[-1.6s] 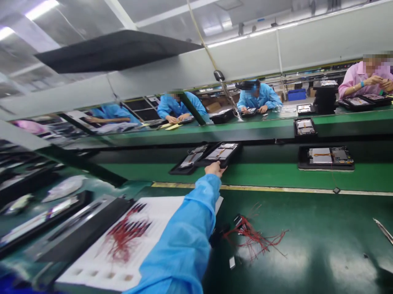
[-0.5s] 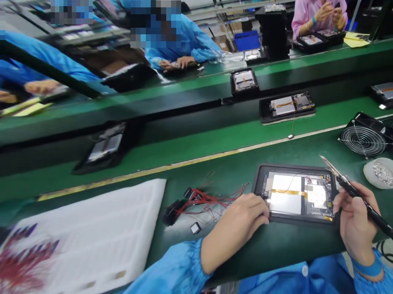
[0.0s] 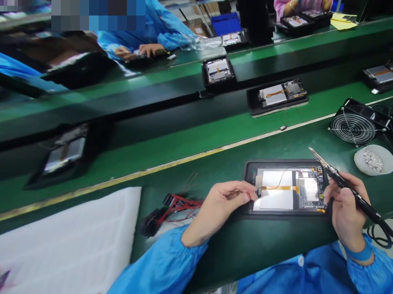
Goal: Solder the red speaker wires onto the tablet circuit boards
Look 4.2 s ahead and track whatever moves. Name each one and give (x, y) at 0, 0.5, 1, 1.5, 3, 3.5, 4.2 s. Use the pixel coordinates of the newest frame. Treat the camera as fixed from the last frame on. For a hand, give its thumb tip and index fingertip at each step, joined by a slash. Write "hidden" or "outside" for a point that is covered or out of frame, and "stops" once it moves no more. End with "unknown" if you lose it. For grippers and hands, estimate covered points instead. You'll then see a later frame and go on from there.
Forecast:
black soldering iron: (348, 190) (332, 223) (332, 221) (330, 222) (357, 237) (346, 233) (353, 234)
left hand: (256, 192)/(255, 200) (298, 204)/(301, 208) (299, 207)/(301, 215) (300, 209)/(302, 219) (293, 202)/(292, 211) (295, 198)/(291, 208) (293, 200)/(291, 208)
right hand: (342, 186)/(339, 176) (314, 213)/(315, 199) (313, 214)/(315, 199) (312, 214)/(314, 202) (371, 262)/(364, 238) (352, 246)/(347, 233) (370, 251)/(358, 233)

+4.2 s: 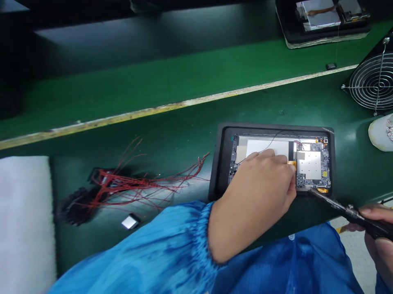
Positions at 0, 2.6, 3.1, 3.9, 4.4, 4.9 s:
black soldering iron: (357, 217) hidden (354, 171) (336, 201) (363, 198) (356, 214)
small wired speaker: (130, 221) hidden hidden hidden (281, 183) (280, 180)
left hand: (287, 178)/(283, 187) (196, 231)/(194, 215) (225, 201)/(232, 202) (296, 189)/(299, 194) (289, 177)/(293, 187) (286, 171)/(289, 182)

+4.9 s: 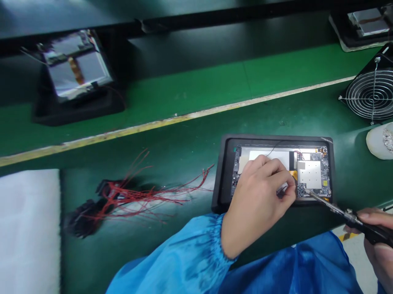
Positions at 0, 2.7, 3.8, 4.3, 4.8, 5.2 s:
open tablet askew on black tray: (76, 69) (76, 69) (142, 55) (156, 55) (270, 159) (274, 169)
black soldering iron: (357, 222) (356, 216) (347, 162) (340, 158) (375, 159) (366, 171)
small wired speaker: (282, 189) (282, 190) (315, 72) stops
left hand: (287, 180)/(291, 191) (288, 180)/(289, 191) (189, 49)/(177, 44) (129, 58)/(118, 57) (236, 119)/(238, 117) (217, 186)/(215, 190)
right hand: (368, 246)/(360, 221) (377, 237)/(363, 215) (354, 172)/(347, 157) (347, 166)/(340, 155) (386, 184)/(380, 166) (368, 176)/(360, 162)

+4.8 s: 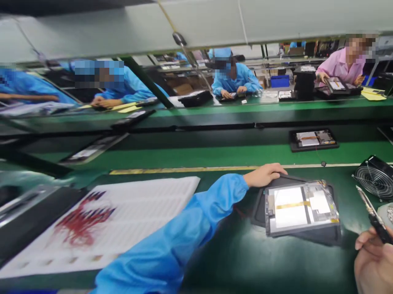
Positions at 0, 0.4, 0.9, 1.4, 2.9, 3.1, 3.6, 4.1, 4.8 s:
black soldering iron: (376, 220) (370, 229) (363, 227) (353, 256) (344, 251) (344, 252) (360, 256) (369, 283) (363, 277)
left hand: (283, 174)/(284, 173) (265, 213)/(264, 215) (269, 254)/(271, 260) (311, 233)/(315, 236) (313, 234)/(316, 238) (313, 232)/(315, 239) (309, 227)/(310, 235) (305, 224)/(307, 232) (305, 222)/(308, 231)
right hand: (384, 241)/(385, 230) (370, 232)/(368, 223) (358, 225)/(356, 215) (334, 245)/(339, 229) (326, 241)/(329, 224) (326, 243)/(329, 225) (350, 266)/(352, 248) outside/(378, 289) unknown

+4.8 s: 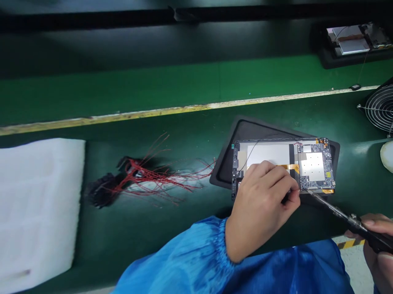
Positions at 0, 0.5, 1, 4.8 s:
black soldering iron: (358, 228) (356, 228) (356, 228) (356, 166)
left hand: (291, 182)/(294, 193) (290, 182)/(293, 193) (290, 182)/(293, 193) outside

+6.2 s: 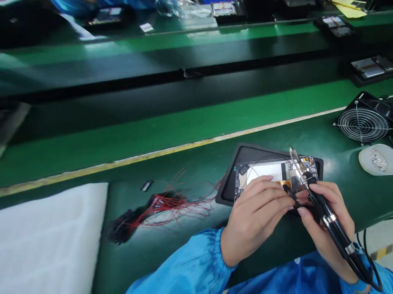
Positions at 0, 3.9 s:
left hand: (290, 203)/(294, 206) (281, 189)/(282, 200)

